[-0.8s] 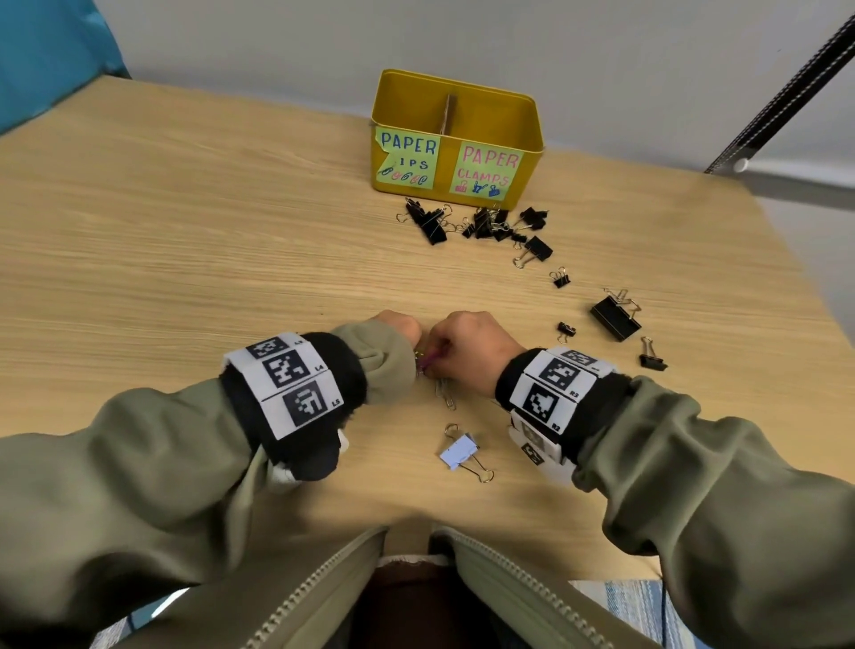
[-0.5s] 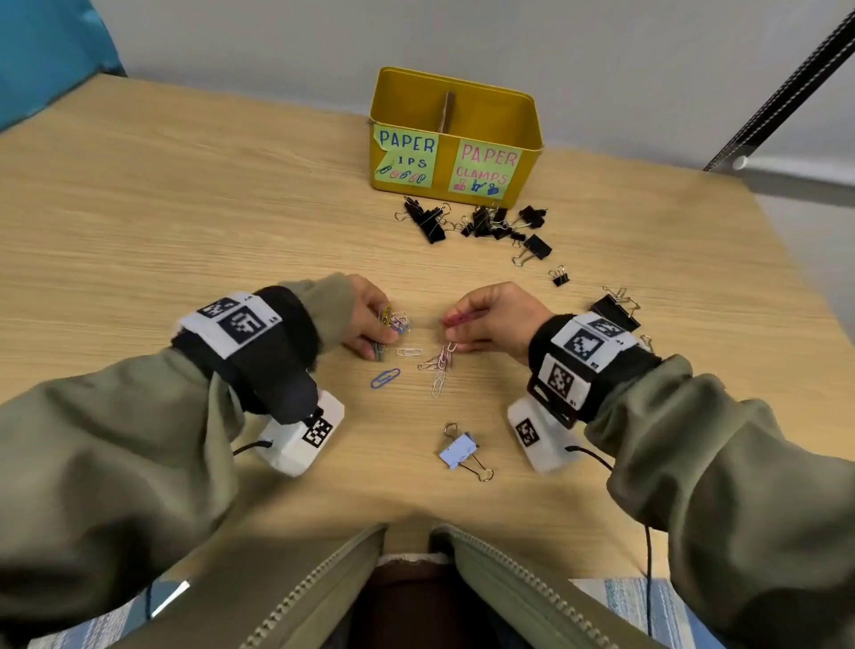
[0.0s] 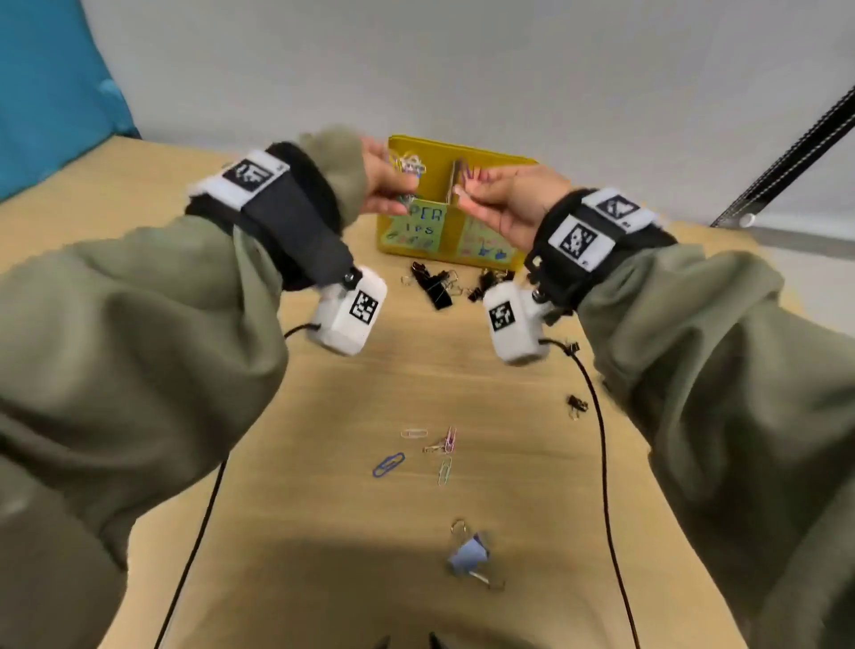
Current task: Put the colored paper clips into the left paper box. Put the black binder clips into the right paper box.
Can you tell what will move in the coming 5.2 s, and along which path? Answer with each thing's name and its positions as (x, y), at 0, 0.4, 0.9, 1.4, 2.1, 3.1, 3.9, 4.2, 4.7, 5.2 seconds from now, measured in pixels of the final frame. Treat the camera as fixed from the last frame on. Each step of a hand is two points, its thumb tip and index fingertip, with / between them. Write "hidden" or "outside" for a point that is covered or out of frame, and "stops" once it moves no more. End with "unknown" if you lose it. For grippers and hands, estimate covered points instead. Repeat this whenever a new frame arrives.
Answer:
bunch of colored paper clips: (409, 166) (409, 194) stops
blue paper clip: (387, 464) (387, 464) (387, 464) (387, 465) (399, 477) hidden hidden hidden hidden hidden
light blue binder clip: (469, 555) (469, 555) (469, 555) (469, 555) (469, 555) (469, 555) (478, 547) (504, 483) hidden hidden
large black binder clip: (627, 383) (627, 383) (627, 383) (627, 383) (627, 383) hidden (624, 384) (584, 376) (555, 369) (575, 269)
right hand: (465, 195)/(464, 184) (433, 158)/(434, 159) (445, 461)/(430, 411) (432, 461)/(439, 442) (437, 465)/(436, 453) (428, 149)/(414, 152) (621, 442)/(651, 370) (554, 411)/(598, 359) (569, 388)/(566, 357) (565, 299)/(577, 273)

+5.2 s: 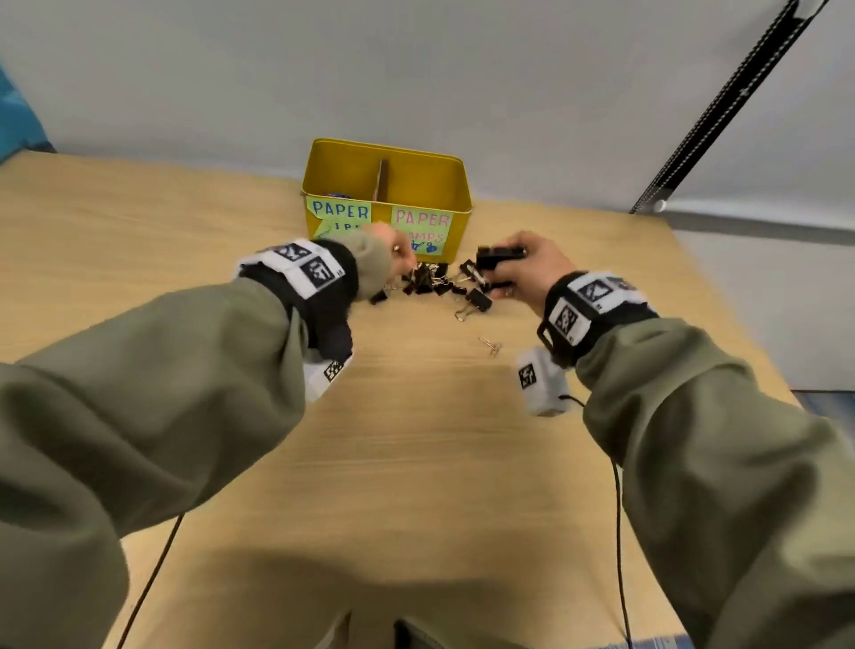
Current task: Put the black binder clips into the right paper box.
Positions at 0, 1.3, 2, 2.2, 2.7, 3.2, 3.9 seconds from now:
medium black binder clip: (478, 300) (466, 294) (466, 272) (452, 151) hidden hidden hidden
long black binder clip: (378, 296) hidden (375, 267) (412, 163) hidden hidden hidden
bunch of small black binder clips: (427, 280) (427, 280) (427, 280) (427, 280) (427, 280) (434, 284) (359, 271)
black binder clip: (470, 270) (470, 270) (470, 270) (470, 270) (470, 270) (444, 284) (465, 267)
left hand: (412, 262)/(411, 266) (365, 294)/(365, 261) (367, 289)/(384, 252) (401, 186)/(417, 146) (400, 255)/(403, 233) (415, 294)/(415, 266) (360, 300)/(367, 284)
right hand: (489, 283)/(495, 257) (456, 332)/(457, 286) (462, 301)/(457, 272) (451, 187)/(455, 146) (489, 258)/(481, 228) (420, 310)/(435, 267) (454, 285)/(454, 275)

